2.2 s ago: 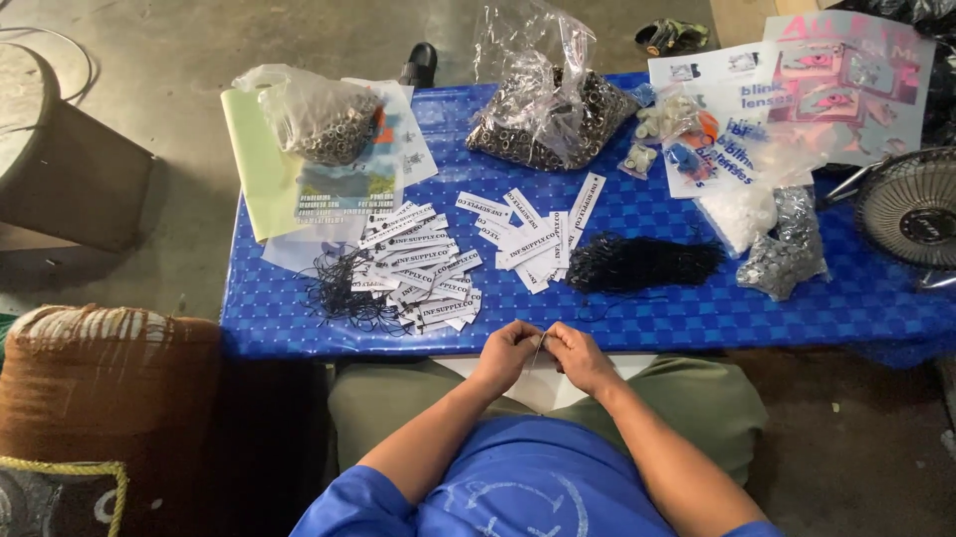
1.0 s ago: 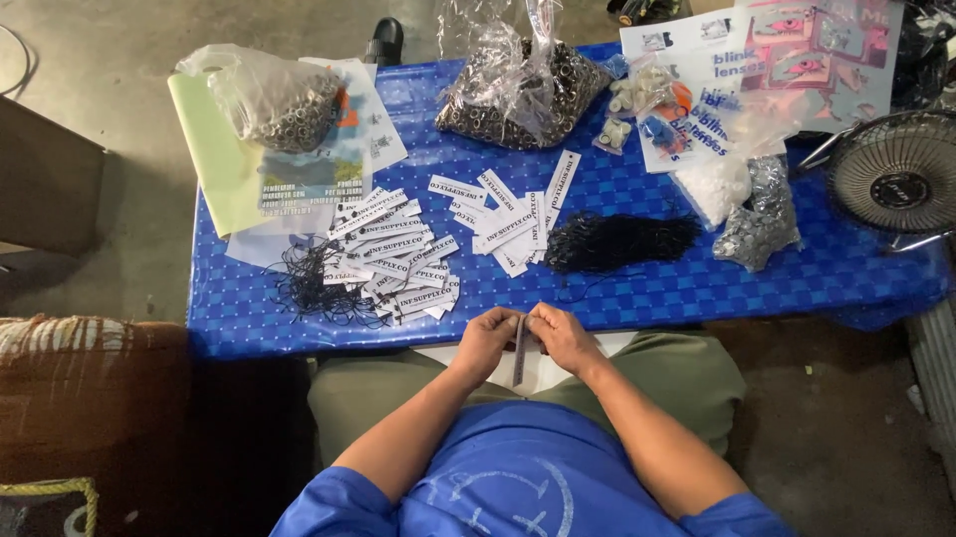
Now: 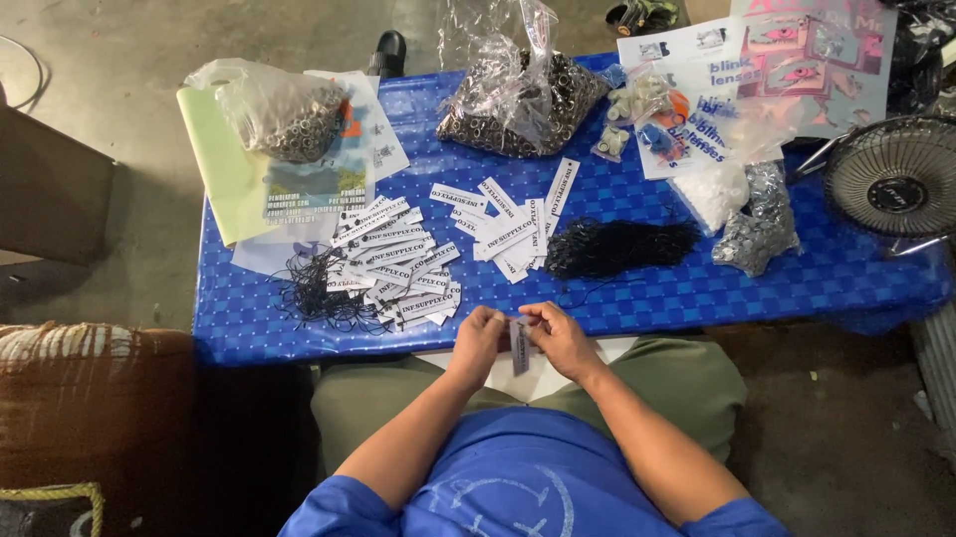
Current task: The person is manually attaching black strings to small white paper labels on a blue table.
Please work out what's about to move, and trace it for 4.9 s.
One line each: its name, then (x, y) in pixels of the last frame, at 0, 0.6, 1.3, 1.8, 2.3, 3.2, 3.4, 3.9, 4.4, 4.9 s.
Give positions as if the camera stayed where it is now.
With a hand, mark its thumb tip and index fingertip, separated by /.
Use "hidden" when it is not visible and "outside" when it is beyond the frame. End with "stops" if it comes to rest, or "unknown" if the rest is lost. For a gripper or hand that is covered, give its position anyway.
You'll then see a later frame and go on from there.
white paper label: (518, 346) (508, 316) (519, 324) hidden hidden (496, 330) (500, 328) (487, 305) (369, 226) (368, 219)
black string: (509, 318) (459, 303) hidden hidden (466, 300) hidden hidden (442, 307) (331, 252) hidden
left hand: (505, 318)/(513, 323) (418, 287)/(420, 287) (492, 278)/(492, 280) (487, 279)/(488, 283) (420, 270)/(419, 273) (418, 317)/(401, 291) (494, 334)/(495, 321) (443, 316)/(440, 317) (333, 255)/(326, 248) (365, 255)/(348, 231)
right hand: (526, 329)/(521, 311) (535, 328)/(528, 314) (497, 314)/(505, 317) (477, 339)/(483, 294) (482, 345)/(481, 299) (493, 325)/(483, 313) (498, 335)/(494, 321) (515, 312)/(513, 298) (608, 286)/(614, 283) (572, 299)/(576, 295)

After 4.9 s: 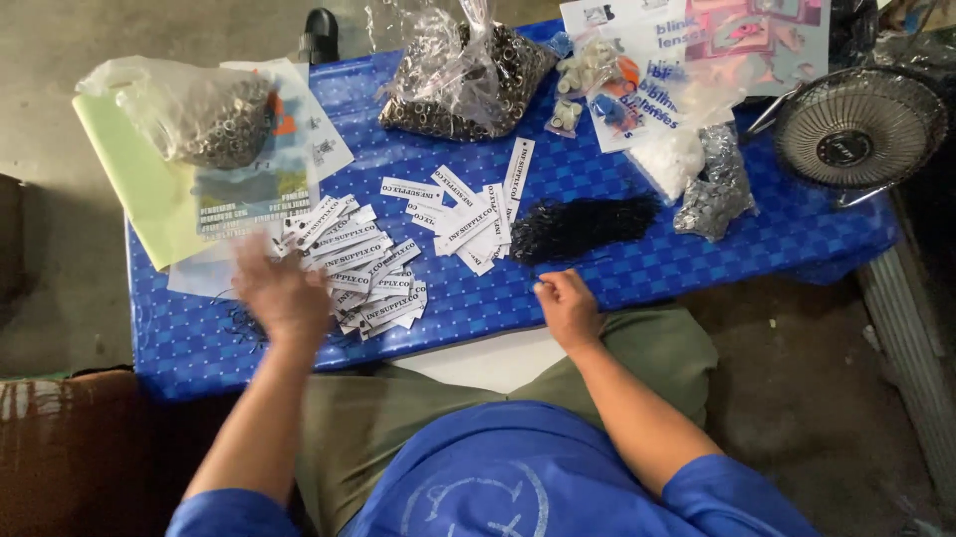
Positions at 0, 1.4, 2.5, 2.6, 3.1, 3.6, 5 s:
white paper label: (471, 228) (471, 228) (471, 228) (470, 226) (457, 216) (461, 271) (488, 318)
black string: hidden (526, 310) (507, 295) (503, 296) (508, 298) (501, 303) hidden
left hand: (314, 265)/(290, 242) (517, 307)/(511, 317) (451, 253)/(433, 246) (451, 253)/(433, 246) (445, 242)/(439, 247) (459, 301)/(459, 302) (465, 325)/(466, 304)
right hand: (539, 283)/(543, 279) (536, 291)/(525, 290) (524, 281)/(518, 284) (519, 283)/(512, 284) (533, 278)/(529, 271) (518, 282)/(513, 292) (512, 308)/(514, 315)

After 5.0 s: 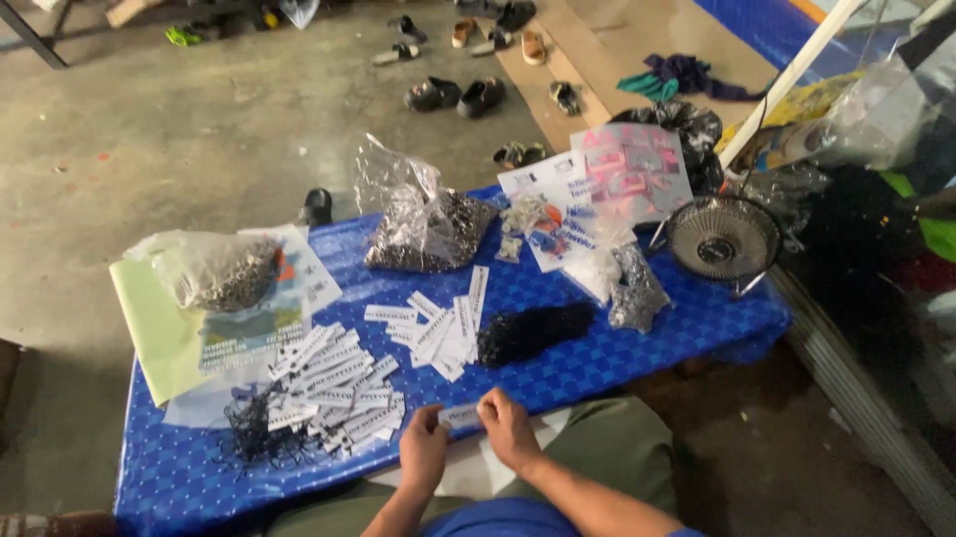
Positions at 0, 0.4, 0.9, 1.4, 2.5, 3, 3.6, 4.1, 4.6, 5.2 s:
white paper label: (462, 416) (467, 420) (466, 419) (463, 427) (460, 402) (468, 428) (471, 448) (472, 415) (479, 438) (453, 369)
black string: hidden hidden hidden hidden (455, 381) (464, 407) (462, 414) (448, 415) (388, 418) hidden
left hand: (442, 428)/(442, 409) (458, 417)/(451, 399) (463, 418)/(454, 396) (456, 412)/(459, 406) (455, 393)/(460, 378) (459, 410)/(462, 411) (456, 416)/(456, 424) (431, 403)/(437, 408) (351, 405)/(356, 404) (305, 410)/(310, 409)
right hand: (482, 407)/(485, 414) (482, 404)/(484, 413) (473, 404)/(476, 418) (470, 408)/(474, 415) (466, 379)/(466, 383) (468, 403)/(470, 414) (468, 418)/(468, 428) (466, 429)/(461, 407) (472, 429)/(464, 414) (459, 397)/(448, 395)

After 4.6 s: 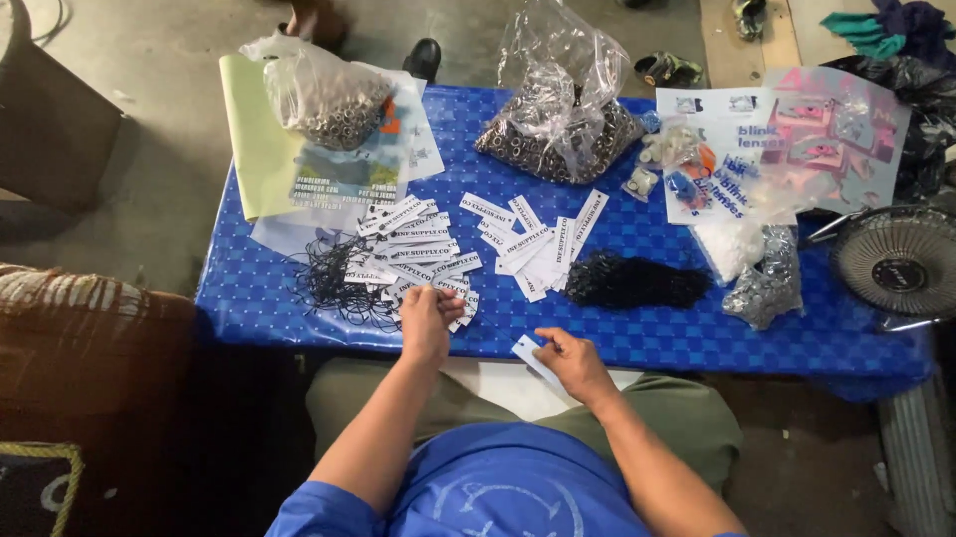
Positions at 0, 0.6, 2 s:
white paper label: (538, 362) (533, 287) (532, 281)
left hand: (429, 287)/(433, 288) (386, 277)/(390, 277) (469, 367)/(472, 356)
right hand: (538, 354)/(534, 337) (534, 318)/(524, 312) (551, 356)/(548, 331)

